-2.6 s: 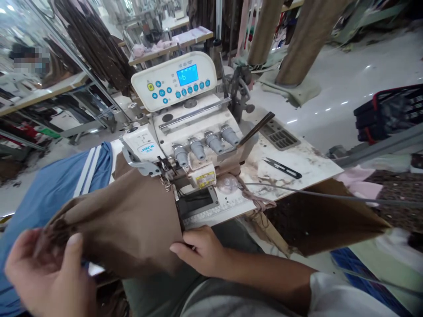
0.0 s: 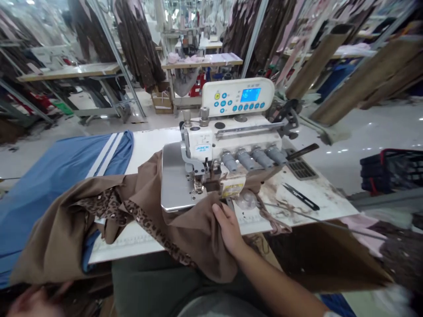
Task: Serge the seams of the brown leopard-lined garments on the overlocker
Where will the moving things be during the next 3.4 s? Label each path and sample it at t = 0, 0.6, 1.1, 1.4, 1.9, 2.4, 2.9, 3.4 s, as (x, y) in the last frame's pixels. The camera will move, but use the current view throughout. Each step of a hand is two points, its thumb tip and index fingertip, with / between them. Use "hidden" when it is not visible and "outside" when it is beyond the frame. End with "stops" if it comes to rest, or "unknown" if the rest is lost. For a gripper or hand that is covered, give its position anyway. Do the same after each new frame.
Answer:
brown leopard-lined garment: (135, 220) outside (198, 316) (164, 274) (185, 240) (178, 258) (177, 277) (182, 279)

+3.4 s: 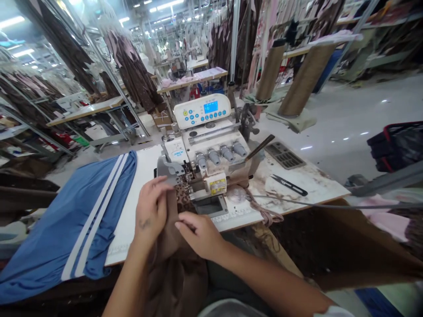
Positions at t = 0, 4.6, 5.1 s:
brown leopard-lined garment: (172, 260) (151, 240) (167, 205)
right hand: (176, 226)/(180, 235) (191, 253)/(207, 264) (187, 195)/(194, 210)

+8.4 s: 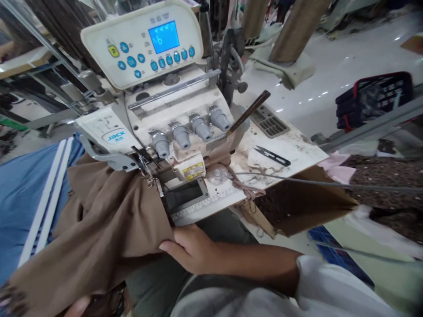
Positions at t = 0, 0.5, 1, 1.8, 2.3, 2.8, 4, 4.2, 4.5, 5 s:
brown leopard-lined garment: (106, 229) (94, 228) (112, 204) (92, 193) (78, 189) (75, 187) (167, 294) outside (102, 311) (107, 267)
right hand: (158, 248)/(175, 253) (159, 241)/(166, 248) (162, 248)/(168, 250) (157, 220)/(175, 231) (153, 208)/(156, 220) (159, 215)/(159, 220) unknown

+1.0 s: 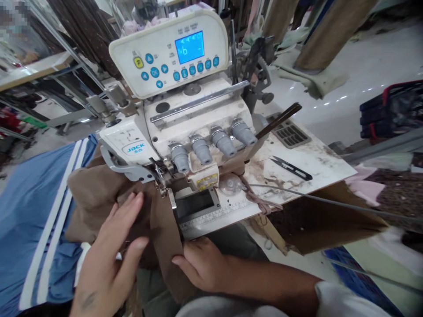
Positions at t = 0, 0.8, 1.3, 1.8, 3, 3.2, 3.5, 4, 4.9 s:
brown leopard-lined garment: (126, 211) (108, 201) (94, 195) (90, 190) (176, 311) outside outside (117, 277) (136, 271)
left hand: (135, 234)/(132, 200) (155, 229)/(157, 211) (154, 207)/(150, 184) (124, 174)/(126, 161) (131, 312)/(130, 303) outside/(168, 302) (77, 243)/(93, 225) (131, 213)/(130, 196) (143, 207)/(149, 204)
right hand: (172, 262)/(178, 262) (170, 233)/(187, 245) (167, 220)/(168, 232) (170, 224)/(170, 229) unknown

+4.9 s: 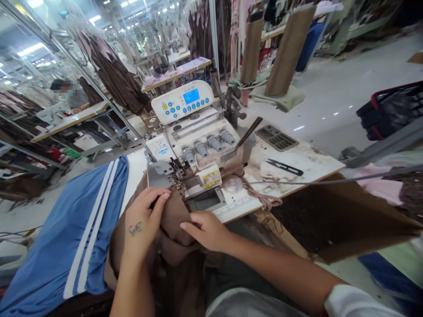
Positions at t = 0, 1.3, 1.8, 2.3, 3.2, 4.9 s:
brown leopard-lined garment: (162, 242) (165, 215) (156, 235) (150, 228) (160, 231) (132, 254)
left hand: (167, 195)/(171, 194) (153, 192)/(152, 197) unknown
right hand: (184, 223)/(196, 230) (187, 221)/(207, 230) (188, 221)/(205, 232) (187, 228)/(205, 239) (174, 230)/(197, 233) (185, 239)/(207, 248)

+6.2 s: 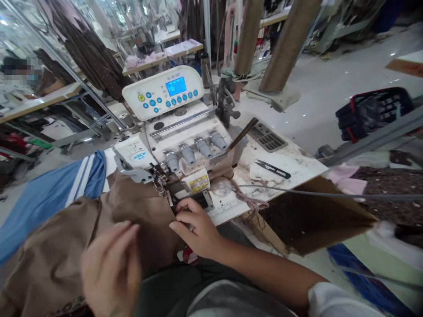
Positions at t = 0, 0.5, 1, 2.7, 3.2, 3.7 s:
brown leopard-lined garment: (93, 238) (85, 245) (94, 232) (66, 267) (30, 303) outside
left hand: (136, 236)/(134, 221) (155, 218)/(158, 200) (145, 191)/(143, 184) (107, 274)/(117, 265) unknown
right hand: (168, 224)/(179, 234) (166, 219)/(181, 234) (166, 226)/(179, 237) (181, 214)/(184, 220) unknown

